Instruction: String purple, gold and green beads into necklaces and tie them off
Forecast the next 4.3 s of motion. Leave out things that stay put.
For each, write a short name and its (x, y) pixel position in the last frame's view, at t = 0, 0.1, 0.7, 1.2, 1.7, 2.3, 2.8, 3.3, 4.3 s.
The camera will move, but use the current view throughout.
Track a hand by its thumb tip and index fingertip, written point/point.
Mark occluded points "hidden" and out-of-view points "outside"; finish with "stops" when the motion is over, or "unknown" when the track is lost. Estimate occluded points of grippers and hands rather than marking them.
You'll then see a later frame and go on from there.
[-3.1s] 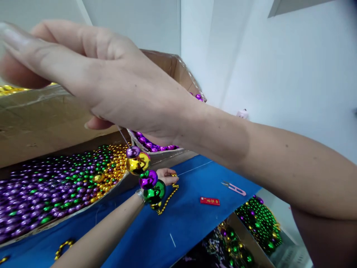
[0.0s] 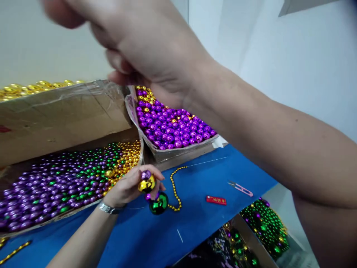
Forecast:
necklace strand of gold, green and purple beads: (157, 201) (146, 203) (126, 218) (117, 210) stops
long beading needle: hidden hidden (183, 96) (182, 144) (162, 164) (157, 158) (169, 158) (167, 153) (181, 155)
left hand: (138, 165)/(162, 178) (137, 172)/(152, 178) (156, 229)/(153, 226) (158, 199)/(160, 194) (166, 165)/(170, 167) (168, 164)/(170, 167) (177, 165)/(178, 168) (174, 174)/(180, 171) (180, 190)/(179, 192)

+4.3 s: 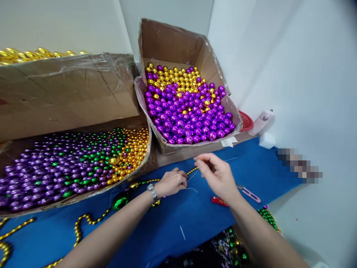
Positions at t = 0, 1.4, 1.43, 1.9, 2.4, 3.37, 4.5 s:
long beading needle: (196, 155) (251, 142) (251, 142) (230, 147) (218, 155) (196, 170) hidden
left hand: (186, 187)/(185, 190) (180, 180)/(182, 181) (180, 178)/(182, 180) (192, 124)/(193, 126) (191, 116)/(190, 113) (169, 148)/(174, 142) (76, 138)/(76, 132)
right hand: (199, 163)/(196, 160) (249, 164)/(243, 165) (249, 165)/(243, 166) (237, 164)/(226, 164) unknown

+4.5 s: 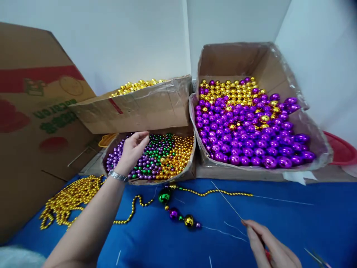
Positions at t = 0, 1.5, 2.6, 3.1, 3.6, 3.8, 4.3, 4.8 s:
long beading needle: hidden hidden (192, 199) (187, 206) (197, 208) (201, 211) (198, 195) (195, 189)
large green bead: hidden (131, 179) (151, 175) (169, 178) (190, 197) (194, 200) (211, 206) (208, 202)
left hand: (149, 138)/(149, 133) (117, 174)/(128, 166) (144, 172)/(150, 165) (168, 175)/(165, 167) (190, 202)/(182, 182) (187, 205)/(175, 171) (167, 167)/(169, 167) (178, 164)/(181, 162)

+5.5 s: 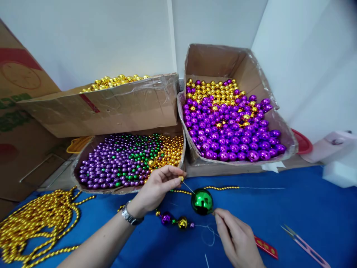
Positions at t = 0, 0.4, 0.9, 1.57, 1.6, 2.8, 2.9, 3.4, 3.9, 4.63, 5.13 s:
long beading needle: (192, 192) (203, 206) (219, 184) (207, 188) (207, 189) (195, 199) (194, 198) (199, 202) (201, 201) (195, 196) (195, 195)
large green bead: (202, 202) (203, 210) (213, 216) (213, 229) stops
small gold bead: (181, 178) (201, 203) hidden hidden hidden hidden hidden hidden hidden hidden hidden
medium purple bead: hidden hidden hidden (192, 159) (189, 161) (179, 174) (179, 174) (185, 185) (195, 196) (204, 206) (203, 206)
left hand: (182, 181)/(183, 175) (202, 192)/(201, 197) (213, 140)/(215, 136) (190, 156)/(193, 149) (188, 158)/(192, 151) (178, 169)/(177, 165) (180, 171)/(178, 166) (192, 189)/(183, 174) (187, 196)/(182, 175) (148, 183)/(148, 185) (144, 176)/(147, 175)
right hand: (219, 221)/(212, 216) (216, 215)/(212, 215) (222, 203)/(213, 204) (226, 216)/(217, 211) (225, 216)/(216, 211) (216, 224)/(207, 221) (215, 224)/(207, 220) (215, 222)/(207, 216) stops

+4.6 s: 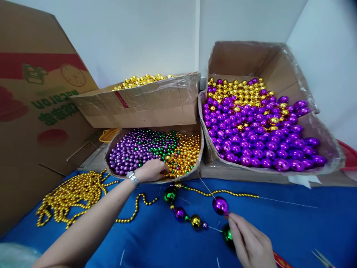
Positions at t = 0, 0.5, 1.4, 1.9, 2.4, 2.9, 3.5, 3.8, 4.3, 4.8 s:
long beading needle: (212, 194) (211, 194) (210, 193) (207, 194) (205, 196) (202, 197) (204, 196) (208, 188) (207, 190) (205, 188)
medium purple bead: (220, 206) (220, 205) (218, 206) (216, 206) (213, 207) (210, 207) (210, 206) (216, 203) stops
small green bead: hidden hidden hidden hidden (178, 170) (187, 175) (200, 191) (210, 192) stops
medium gold bead: (168, 159) (168, 159) (168, 159) (168, 159) (168, 159) (168, 159) (168, 159) (168, 159) (176, 161) (188, 164)
left hand: (166, 175)/(166, 177) (163, 168)/(165, 168) (174, 149)/(176, 148) (182, 149)/(183, 146) (178, 169)/(179, 165) (186, 176)/(184, 172) (195, 184)/(193, 174) (186, 166)/(187, 163) (169, 158)/(170, 157) (186, 162)/(188, 156)

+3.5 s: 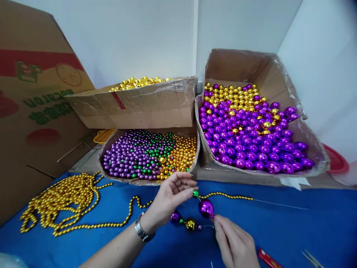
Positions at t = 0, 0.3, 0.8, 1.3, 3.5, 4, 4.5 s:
long beading needle: (200, 199) (204, 191) (203, 193) (201, 191) hidden (226, 182) (224, 186)
medium purple bead: (206, 208) (212, 205) (213, 207) (211, 205) hidden (238, 196) (234, 198)
small green bead: (196, 194) (206, 195) (206, 196) (204, 195) hidden (231, 189) (226, 190)
medium gold bead: (162, 159) (162, 159) (173, 163) (185, 167) hidden hidden hidden
left hand: (191, 186)/(189, 176) (183, 168)/(184, 165) (166, 161)/(167, 159) (183, 164)/(185, 158) (236, 122)/(235, 120) (251, 127)/(249, 124) (215, 150)/(219, 145)

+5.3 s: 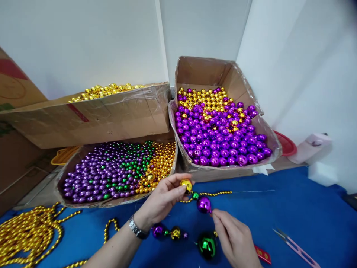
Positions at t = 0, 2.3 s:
left hand: (186, 186)/(191, 177) (136, 173)/(134, 173)

